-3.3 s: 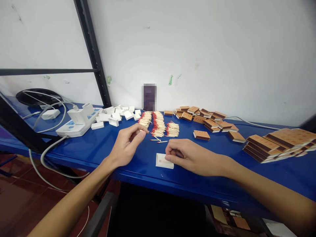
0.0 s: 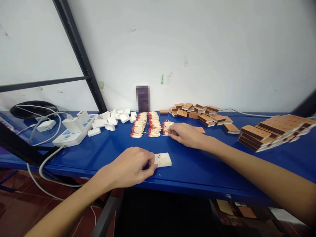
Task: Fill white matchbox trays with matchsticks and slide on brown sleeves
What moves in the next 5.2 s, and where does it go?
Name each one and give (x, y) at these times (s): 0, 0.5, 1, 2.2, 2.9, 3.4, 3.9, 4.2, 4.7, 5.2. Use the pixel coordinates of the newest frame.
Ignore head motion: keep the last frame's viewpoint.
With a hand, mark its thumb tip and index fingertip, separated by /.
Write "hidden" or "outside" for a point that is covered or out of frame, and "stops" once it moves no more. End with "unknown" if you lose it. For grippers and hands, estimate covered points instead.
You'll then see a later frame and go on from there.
left hand: (155, 166)/(148, 172) (158, 160)/(149, 164) (167, 153)/(150, 160) (159, 169)/(159, 157) (156, 168)/(158, 157) (156, 172)/(155, 160) (156, 173)/(155, 162) (156, 174)/(156, 163) stops
right hand: (171, 134)/(171, 136) (171, 136)/(172, 138) (174, 147)/(179, 152) (168, 161)/(167, 162) (163, 163)/(161, 164) (163, 164)/(164, 164) (162, 164)/(165, 166) stops

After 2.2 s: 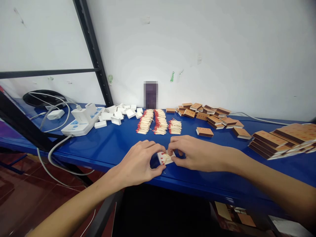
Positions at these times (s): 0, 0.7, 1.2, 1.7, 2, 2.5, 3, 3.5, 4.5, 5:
left hand: (164, 165)/(165, 154) (161, 164)/(164, 154) (161, 168)/(161, 156) (160, 170)/(160, 159) (161, 171)/(161, 160) (161, 170)/(161, 161) (161, 170)/(161, 162) (161, 170)/(161, 160) (162, 165)/(166, 159) (156, 132)/(155, 131)
right hand: (174, 159)/(172, 160) (169, 160)/(166, 161) (168, 161)/(169, 161) (168, 161)/(170, 164) (168, 163)/(169, 166) (169, 161)/(169, 165) (168, 162)/(168, 165) (169, 161)/(168, 164) (180, 134)/(179, 136) (181, 138)/(183, 141)

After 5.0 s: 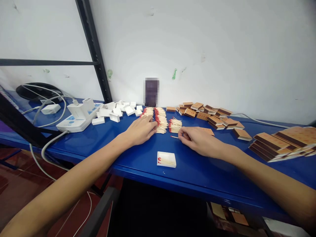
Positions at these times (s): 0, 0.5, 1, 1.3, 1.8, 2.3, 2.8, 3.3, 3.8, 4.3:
left hand: (156, 130)/(155, 130) (159, 134)/(158, 135) (158, 131)/(156, 132) (156, 131)/(155, 131) (157, 130)/(154, 133) (159, 146)/(157, 150) (165, 168)/(163, 156) (142, 132)/(141, 132) (139, 131)/(137, 135) (163, 150)/(162, 151)
right hand: (181, 137)/(184, 141) (177, 139)/(183, 146) (179, 133)/(179, 135) (179, 134)/(181, 137) (174, 156)/(180, 160) (172, 157)/(179, 157) (172, 156)/(172, 155) (169, 134)/(168, 136) (168, 136)/(171, 140) (173, 134)/(173, 137)

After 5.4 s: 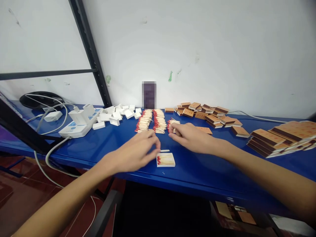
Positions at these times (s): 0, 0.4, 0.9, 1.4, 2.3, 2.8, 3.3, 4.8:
red-tipped matchstick: hidden hidden hidden (137, 140) (160, 149) hidden hidden hidden
left hand: (159, 150)/(157, 152) (139, 132)/(136, 132) (138, 131)/(135, 133) (138, 134)/(135, 137) (157, 148)/(156, 150) (136, 136)/(137, 137) (137, 135)/(136, 138) (140, 133)/(138, 135)
right hand: (169, 136)/(171, 139) (162, 132)/(163, 135) (163, 134)/(165, 136) (169, 142)/(173, 146) (173, 139)/(174, 142) (163, 137)/(162, 137) (166, 141)/(171, 145) (168, 146)/(172, 150)

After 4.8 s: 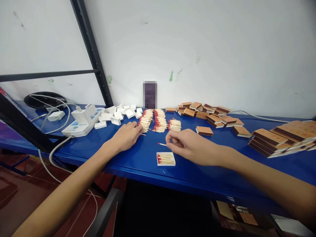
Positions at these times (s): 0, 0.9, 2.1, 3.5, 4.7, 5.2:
left hand: (141, 132)/(139, 134) (162, 153)/(159, 154) (146, 139)/(144, 142) (144, 130)/(144, 129) (140, 130)/(138, 131) (167, 153)/(163, 154)
right hand: (169, 145)/(173, 149) (168, 151)/(172, 156) (168, 141)/(171, 143) (163, 141)/(166, 144) (169, 139)/(168, 140) (170, 139)/(167, 139)

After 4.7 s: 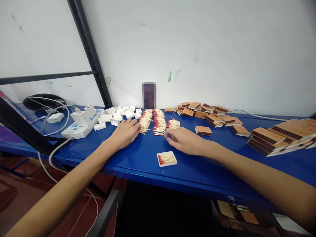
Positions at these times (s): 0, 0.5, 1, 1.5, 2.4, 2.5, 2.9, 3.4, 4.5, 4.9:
left hand: (140, 130)/(137, 132) (166, 153)/(163, 154) (137, 136)/(136, 138) (165, 147)/(163, 150) (167, 154)/(165, 156) (160, 149)/(159, 150) (138, 135)/(137, 134) (139, 133)/(138, 134) (159, 150)/(158, 151) (137, 135)/(136, 135)
right hand: (168, 139)/(167, 140) (169, 139)/(167, 139) (168, 139)/(164, 137) (170, 137)/(165, 134) (169, 135)/(171, 138) (170, 141)/(172, 144) (173, 155)/(172, 153) (170, 157)/(161, 154) (162, 136)/(164, 138) (163, 135)/(165, 138)

